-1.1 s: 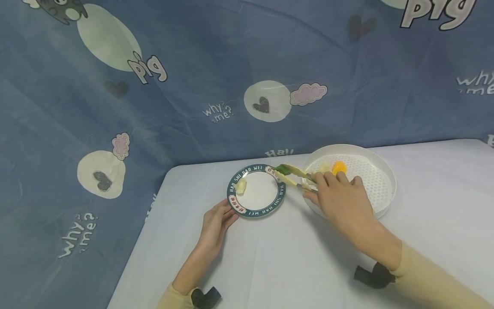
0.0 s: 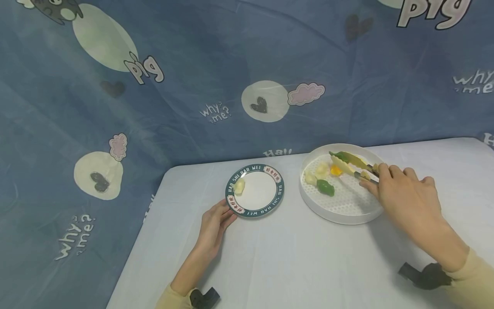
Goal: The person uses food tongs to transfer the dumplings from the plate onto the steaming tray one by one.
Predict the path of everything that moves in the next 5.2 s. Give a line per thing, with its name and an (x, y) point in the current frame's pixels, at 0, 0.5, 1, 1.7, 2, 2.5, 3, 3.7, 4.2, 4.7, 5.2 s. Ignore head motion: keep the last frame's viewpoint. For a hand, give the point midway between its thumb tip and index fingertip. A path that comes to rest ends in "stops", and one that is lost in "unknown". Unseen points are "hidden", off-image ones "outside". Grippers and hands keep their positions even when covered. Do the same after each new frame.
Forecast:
yellow-tipped food tongs: (360, 170) (370, 172) (370, 171) (336, 176) (317, 183) (284, 195) (261, 190) (258, 192) (261, 193) (275, 190) (309, 185)
green dumpling: (340, 157) (351, 160) stops
pale cream dumpling: (239, 186) (239, 186) (239, 186) (239, 186) (239, 186) (239, 186) (239, 186) (239, 186) (242, 188) (255, 183) (287, 174)
right hand: (365, 183) (372, 183) (373, 184) (340, 187) (323, 196) (289, 205) (263, 196) (259, 196) (261, 196) (278, 195) (315, 195)

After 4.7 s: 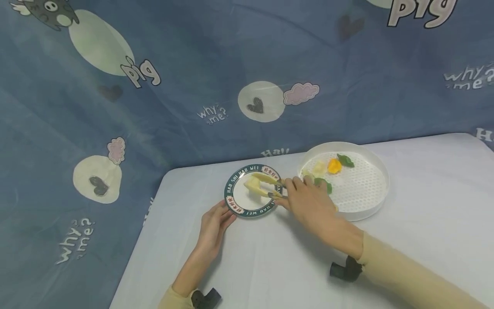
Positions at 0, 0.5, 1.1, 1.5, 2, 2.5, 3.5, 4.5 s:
yellow-tipped food tongs: (273, 189) (306, 183) (345, 183) (361, 188) (362, 191) (362, 189) (294, 193) (270, 201)
pale cream dumpling: (253, 183) (285, 173) (320, 172) (335, 176) (338, 179) stops
right hand: (276, 194) (312, 192) (349, 194) (365, 201) (366, 203) (366, 203) (298, 203) (272, 207)

